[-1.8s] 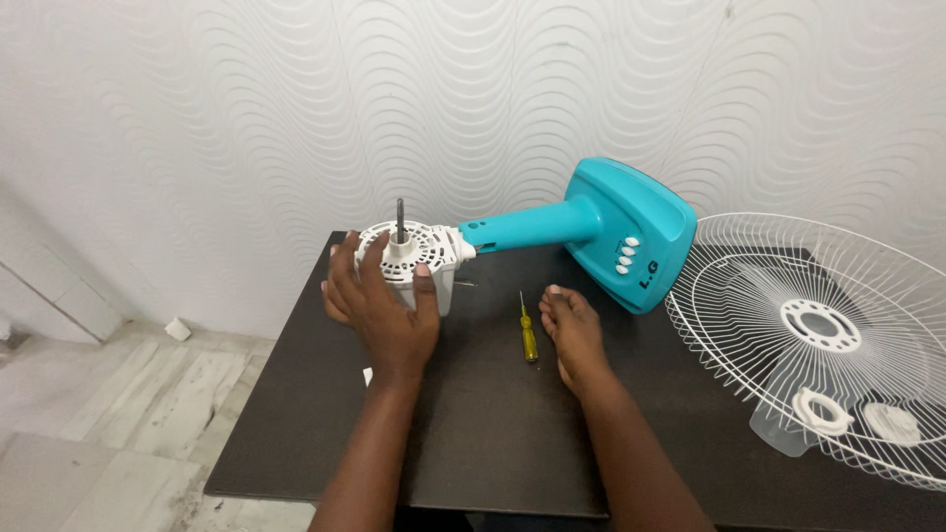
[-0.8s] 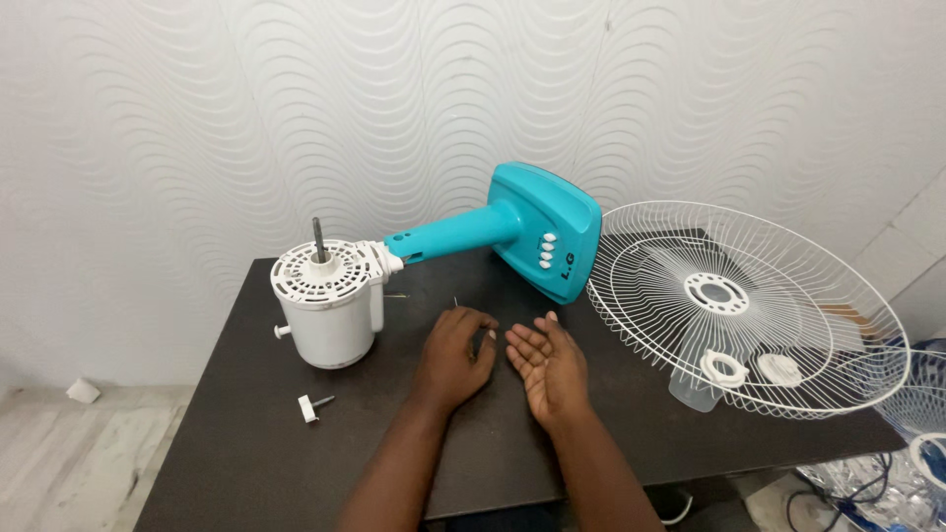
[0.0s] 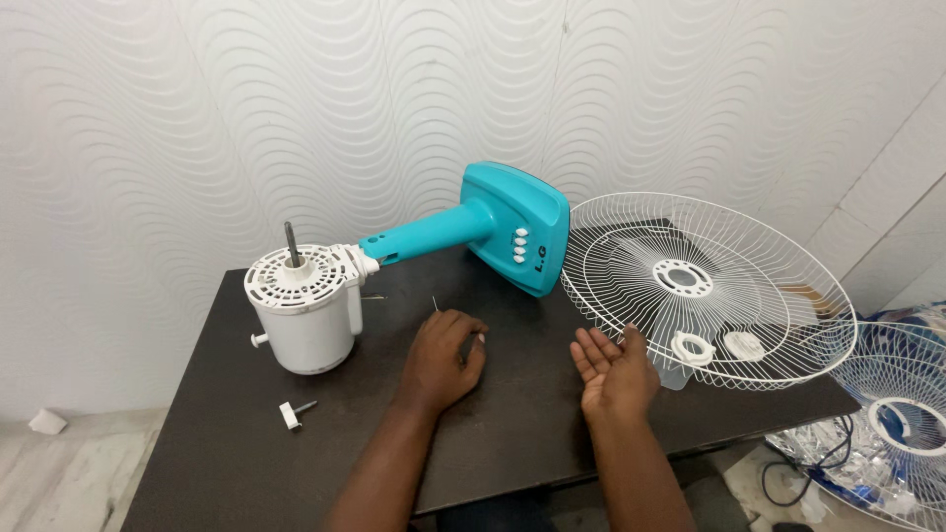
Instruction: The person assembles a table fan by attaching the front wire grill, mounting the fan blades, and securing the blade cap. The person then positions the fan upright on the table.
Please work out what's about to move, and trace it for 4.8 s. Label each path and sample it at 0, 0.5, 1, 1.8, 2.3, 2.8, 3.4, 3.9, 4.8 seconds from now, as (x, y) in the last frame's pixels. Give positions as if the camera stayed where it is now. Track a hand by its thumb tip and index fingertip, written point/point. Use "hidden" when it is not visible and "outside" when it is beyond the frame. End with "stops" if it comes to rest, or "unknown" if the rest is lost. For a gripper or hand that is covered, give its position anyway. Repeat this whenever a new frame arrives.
white wire fan grill: (684, 279) (690, 271) (719, 256) (753, 212) (714, 191) (524, 142) (345, 165) (290, 195) (273, 221)
white plastic ring nut: (692, 347) (692, 347) (714, 347) (721, 362) (716, 342) (610, 272) (476, 243) (429, 245) (424, 246)
left hand: (480, 341)/(480, 329) (588, 305)/(579, 305) (606, 314)/(606, 320) (603, 316)/(602, 302) (588, 314)/(586, 297) (485, 295)/(479, 267) (394, 302)/(366, 287) (315, 343)/(302, 306) (168, 363)/(202, 318)
right hand: (631, 328)/(619, 336) (630, 332)/(617, 330) (642, 340)/(632, 337) (645, 340)/(638, 321) (629, 334)/(629, 313) (551, 306)/(530, 287) (460, 279)/(427, 286) (437, 274)/(401, 291) (462, 258)/(414, 296)

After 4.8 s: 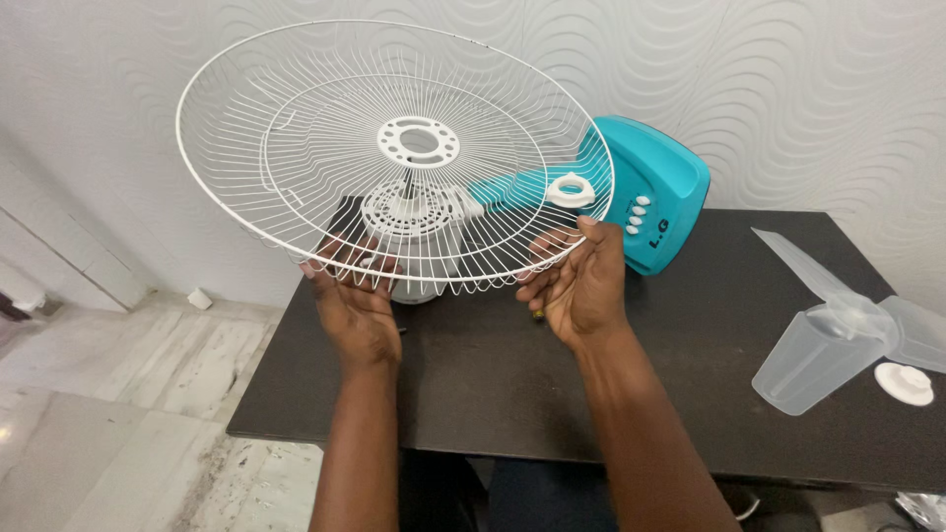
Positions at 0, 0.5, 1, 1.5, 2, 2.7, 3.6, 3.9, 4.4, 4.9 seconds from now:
white wire fan grill: (417, 142) (398, 165) (397, 184) (393, 188) (384, 196) (386, 199) stops
white plastic ring nut: (571, 191) (558, 190) (553, 206) (551, 210) (540, 226) (541, 236) (547, 221) (548, 219) (547, 226) (546, 235)
left hand: (302, 268)/(331, 234) (245, 276)/(295, 235) (154, 246)/(227, 233) (175, 248)/(233, 232) (148, 253)/(219, 233) (143, 261)/(221, 237) (165, 281)/(226, 250) (168, 286)/(229, 254) (154, 277)/(230, 249) (148, 273)/(229, 247)
right hand: (594, 215)/(534, 247) (594, 217)/(538, 253) (586, 220)/(537, 263) (579, 233)/(527, 272) (558, 251)/(508, 288) (551, 269)/(502, 300) (575, 245)/(521, 281) (574, 242)/(523, 284) (568, 254)/(518, 295) (564, 268)/(518, 313)

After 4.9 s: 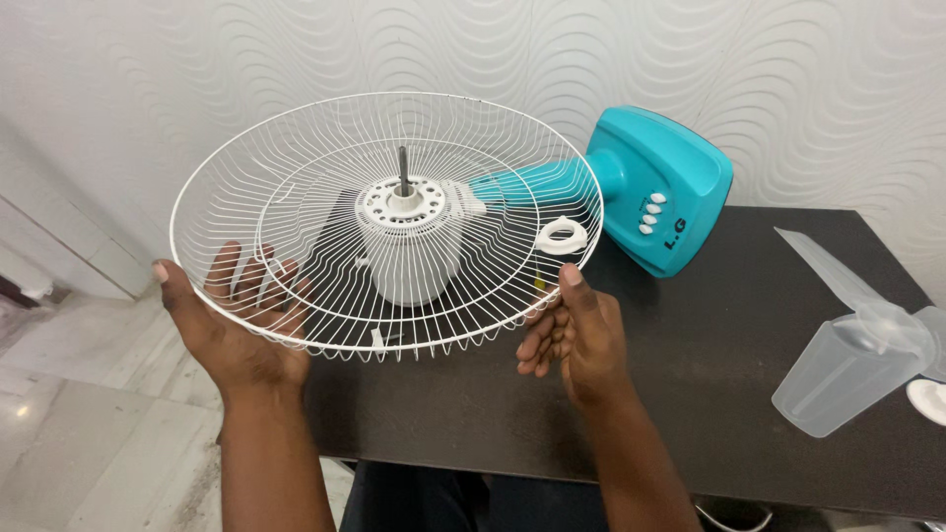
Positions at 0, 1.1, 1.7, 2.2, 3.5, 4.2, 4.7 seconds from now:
white plastic ring nut: (562, 236) (554, 248) (554, 248) hidden hidden (392, 168) (398, 187)
left hand: (154, 276)/(237, 247) (172, 266)/(236, 246) (278, 272)/(297, 220) (368, 243)/(336, 204) (396, 255)/(371, 192) (400, 259)/(388, 189) (404, 261)/(381, 170)
right hand: (581, 272)/(532, 317) (453, 254)/(458, 200) (456, 245)/(458, 198) (450, 235)/(453, 189) (524, 260)/(492, 193) (388, 175)/(407, 147) (416, 202)/(408, 176)

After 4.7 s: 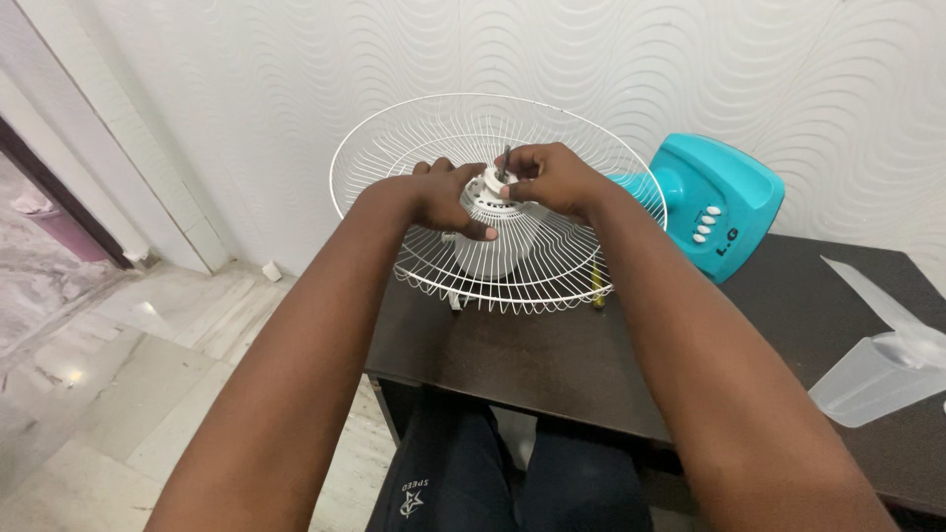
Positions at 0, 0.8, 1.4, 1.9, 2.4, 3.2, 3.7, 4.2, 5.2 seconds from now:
left hand: (491, 245)/(476, 167) (492, 245)/(480, 165) (489, 255)/(481, 174) (483, 256)/(474, 183) (487, 244)/(476, 180) (466, 205)/(483, 178) (483, 213)/(474, 179) (461, 209)/(464, 178) (469, 209)/(466, 173)
right hand: (505, 197)/(499, 176) (509, 197)/(511, 166) (504, 210)/(510, 180) (502, 204)/(502, 175) (515, 210)/(506, 185) (507, 211)/(502, 179) (512, 199)/(520, 207) (515, 205)/(518, 212) (513, 204)/(505, 188)

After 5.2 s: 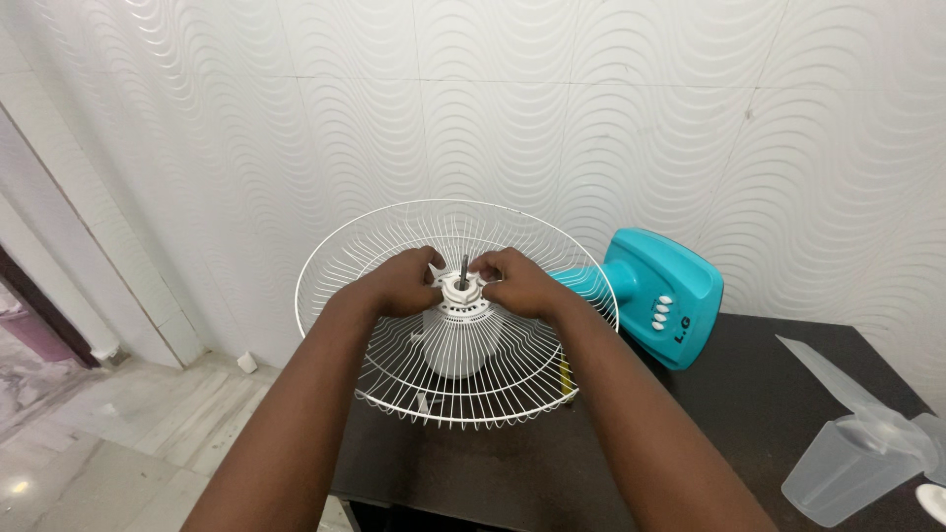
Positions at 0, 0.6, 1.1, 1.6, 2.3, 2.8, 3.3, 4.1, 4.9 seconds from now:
left hand: (440, 301)/(438, 266) (443, 317)/(439, 281) (445, 308)/(434, 278) (438, 299)/(433, 277) (442, 307)/(433, 289) (426, 288)/(435, 272) (446, 306)/(435, 278) (458, 319)/(433, 278) (440, 295)/(454, 273)
right hand: (482, 293)/(473, 279) (482, 295)/(481, 282) (485, 300)/(471, 281) (484, 295)/(474, 273) (485, 296)/(481, 283) (482, 295)/(485, 295) (484, 297)/(478, 281) (483, 299)/(477, 278) (475, 305)/(464, 279)

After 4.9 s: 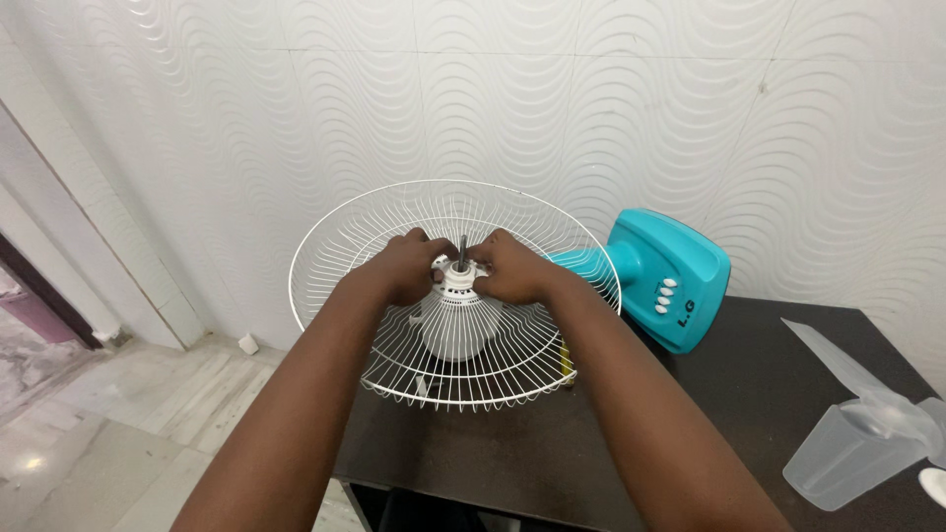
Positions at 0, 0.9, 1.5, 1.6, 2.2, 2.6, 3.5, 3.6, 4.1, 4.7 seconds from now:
left hand: (440, 279)/(454, 257) (437, 280)/(439, 261) (445, 286)/(440, 262) (448, 289)/(440, 264) (450, 289)/(449, 259) (445, 283)/(457, 254) (432, 279)/(436, 262) (432, 279)/(437, 264) (465, 294)/(429, 272) (444, 286)/(446, 260)

